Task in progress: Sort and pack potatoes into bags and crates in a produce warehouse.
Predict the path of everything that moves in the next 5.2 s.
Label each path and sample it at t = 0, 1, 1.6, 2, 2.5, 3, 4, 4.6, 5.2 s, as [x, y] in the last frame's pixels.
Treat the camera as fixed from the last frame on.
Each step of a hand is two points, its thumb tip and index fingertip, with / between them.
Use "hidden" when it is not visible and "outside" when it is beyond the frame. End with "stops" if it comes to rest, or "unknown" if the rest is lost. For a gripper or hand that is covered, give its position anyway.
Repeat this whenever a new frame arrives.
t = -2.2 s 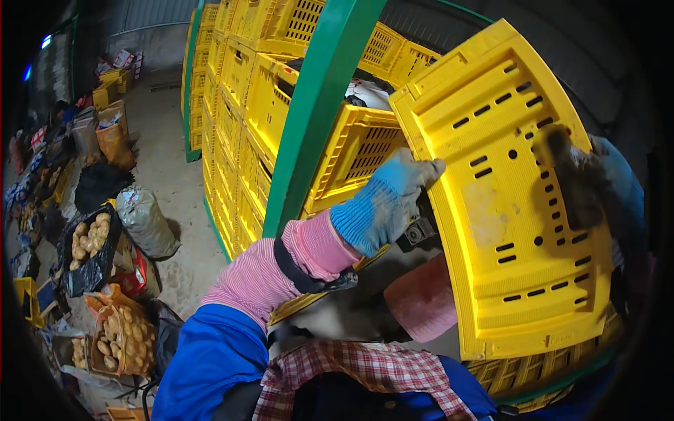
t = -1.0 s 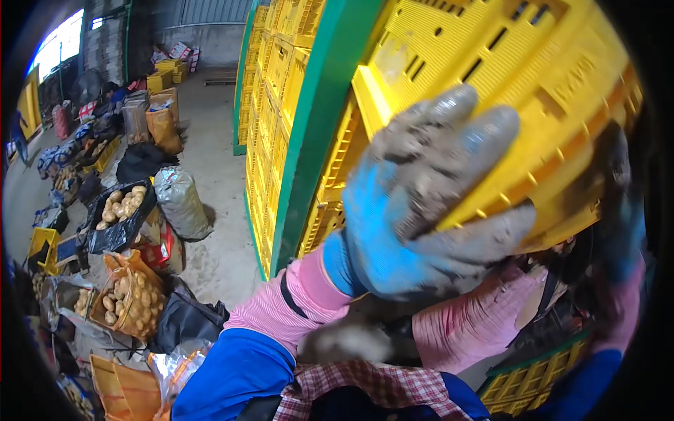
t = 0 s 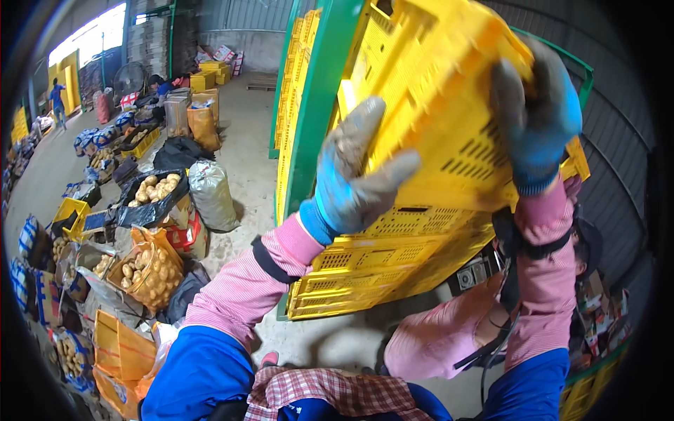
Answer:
filled yellow plastic crate: [442, 111] [361, 55] [402, 61] [387, 57] [398, 52] [405, 61] [369, 56] [372, 56] [343, 54]
left hand: [394, 168]/[396, 122] [284, 47]/[275, 35] [353, 29]/[349, 12] [336, 34]/[336, 19] [349, 43]/[346, 25] [333, 53]/[334, 37] [361, 5]/[373, 12] [337, 46]/[346, 33] [326, 34]/[335, 20]
right hand: [499, 60]/[516, 45] outside [508, 20]/[496, 8] [509, 29]/[507, 18] [515, 41]/[507, 33] [435, 4]/[442, 3] outside [400, 11]/[417, 4] [361, 20]/[367, 7]

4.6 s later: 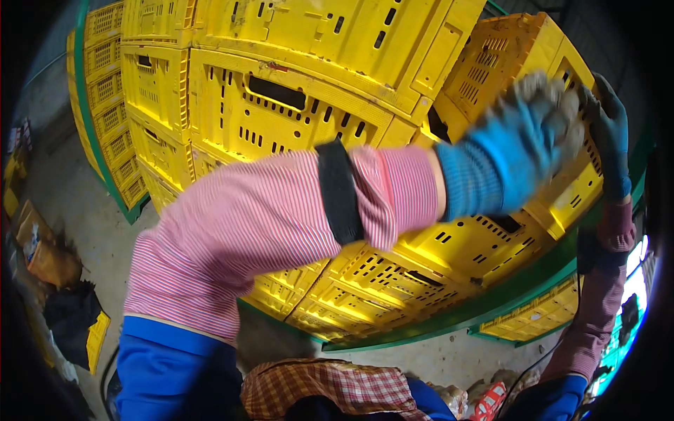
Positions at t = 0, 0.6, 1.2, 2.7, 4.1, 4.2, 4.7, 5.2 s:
filled yellow plastic crate: [527, 126] [530, 145] [552, 133] hidden hidden hidden hidden [412, 213]
left hand: [553, 155]/[560, 119] [550, 116]/[564, 78] [484, 188]/[515, 157] outside [152, 356]/[162, 374] [147, 357]/[157, 375] [96, 402]/[106, 417] [120, 407]/[131, 414]
right hand: [583, 89]/[583, 73] [555, 72]/[565, 50] [534, 140]/[560, 81] [164, 316]/[152, 308] [70, 285]/[67, 284] [65, 287]/[62, 287] [59, 276]/[61, 275] unknown

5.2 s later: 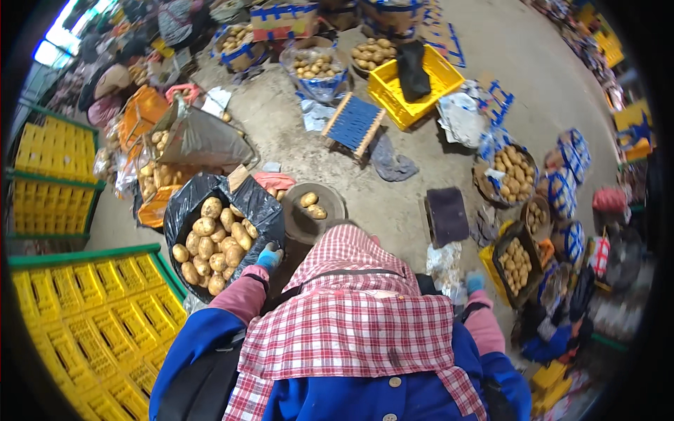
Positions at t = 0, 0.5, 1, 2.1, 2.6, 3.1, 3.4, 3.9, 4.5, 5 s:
empty yellow plastic crate: [416, 85] [416, 85] [416, 85] [416, 85] [416, 85] [416, 85] [408, 75] [408, 91] [427, 68] [388, 24]
black plastic liner bag: [412, 72] [412, 72] [412, 72] [412, 72] [412, 72] [412, 72] [412, 72] [406, 77] [420, 60] [375, 18]
left hand: [280, 250]/[275, 240] [305, 200]/[299, 195] [309, 153]/[299, 156] [250, 147]/[247, 150] [255, 114]/[251, 115] [314, 85]/[314, 84] [303, 76]/[302, 74] [295, 71]/[295, 72] [308, 55]/[309, 53] [362, 46]/[361, 44]
right hand: [463, 274]/[465, 271] [455, 184]/[456, 181] [455, 124]/[455, 126] [365, 61]/[367, 62] [392, 61]/[393, 62] [393, 82]/[401, 78] [378, 78]/[377, 80] [424, 114]/[432, 112] [457, 69]/[463, 66] [449, 27]/[448, 10]

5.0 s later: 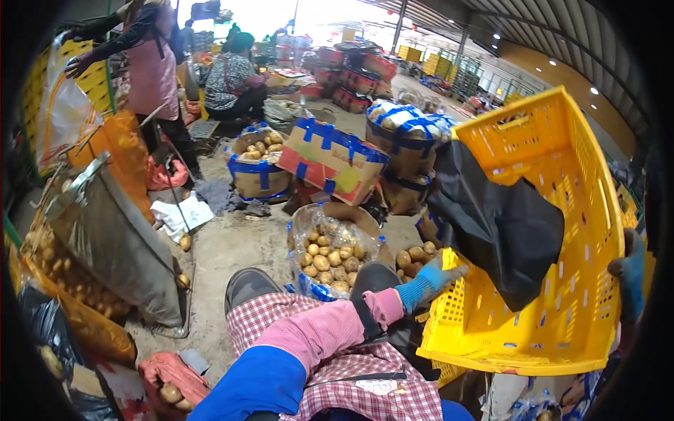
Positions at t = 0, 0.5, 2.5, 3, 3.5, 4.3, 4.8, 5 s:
empty yellow plastic crate: [527, 242] [328, 148] [242, 272] stops
black plastic liner bag: [497, 223] [246, 125] [246, 281] [269, 274] [266, 273] [250, 264] [254, 280] [254, 280]
left hand: [465, 269]/[459, 264] [213, 182]/[209, 173] [224, 271]/[226, 273] [265, 292]/[268, 294] [248, 288]/[250, 290] [266, 260]/[267, 256] [198, 216]/[194, 211] [188, 263]/[184, 262]
right hand: [616, 265]/[618, 232] [456, 131]/[443, 92] [304, 337]/[299, 330] [314, 296]/[308, 294] [282, 279]/[281, 277] [290, 286]/[289, 278] [330, 284]/[325, 270] [338, 280]/[335, 274]

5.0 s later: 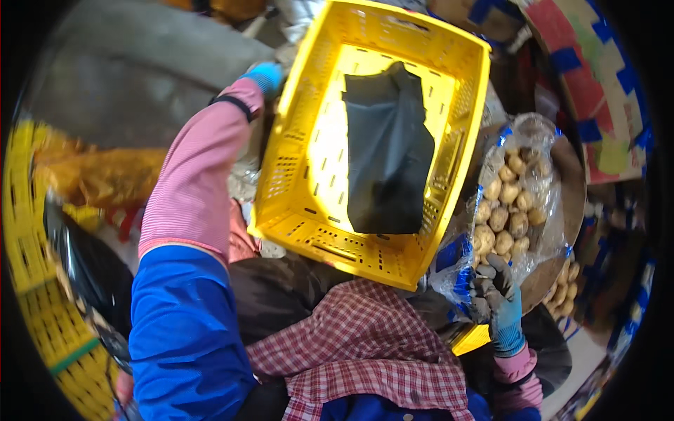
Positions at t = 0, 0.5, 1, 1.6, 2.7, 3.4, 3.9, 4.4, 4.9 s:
black plastic liner bag: [386, 151] [386, 151] [386, 151] [386, 151] [378, 150] [424, 194] [324, 220] [357, 163] [216, 311]
round potato: hidden hidden [314, 50] [597, 346] hidden hidden hidden hidden hidden
left hand: [286, 84]/[280, 80] [284, 94]/[280, 91] [282, 12]/[311, 25] [544, 241]/[531, 221] [373, 107]/[360, 108] [279, 77]/[303, 49] [229, 46]/[238, 20] [170, 217]/[159, 151] [51, 186]/[36, 152]
right hand: [488, 287]/[492, 260] [477, 282]/[477, 260] [482, 307]/[489, 274] [594, 349]/[606, 340] [554, 235]/[558, 201] [557, 183]/[561, 166] [478, 142]/[557, 87] [559, 55]/[549, 37] unknown

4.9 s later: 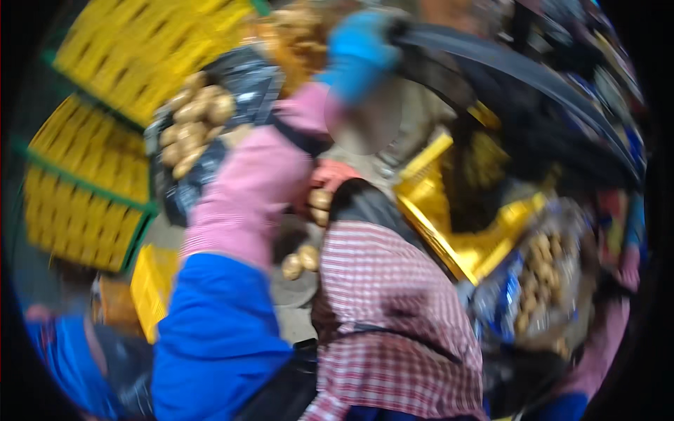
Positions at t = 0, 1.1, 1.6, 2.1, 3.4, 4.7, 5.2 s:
black plastic liner bag: [505, 116] [480, 188] [472, 176] [478, 168] [488, 168] [472, 184] [465, 200]
left hand: [391, 48]/[406, 33] [458, 88]/[452, 93] [466, 100]/[465, 105] [454, 110]/[449, 98] [482, 190]/[495, 164] [399, 193]/[413, 188] [379, 214]/[383, 209]

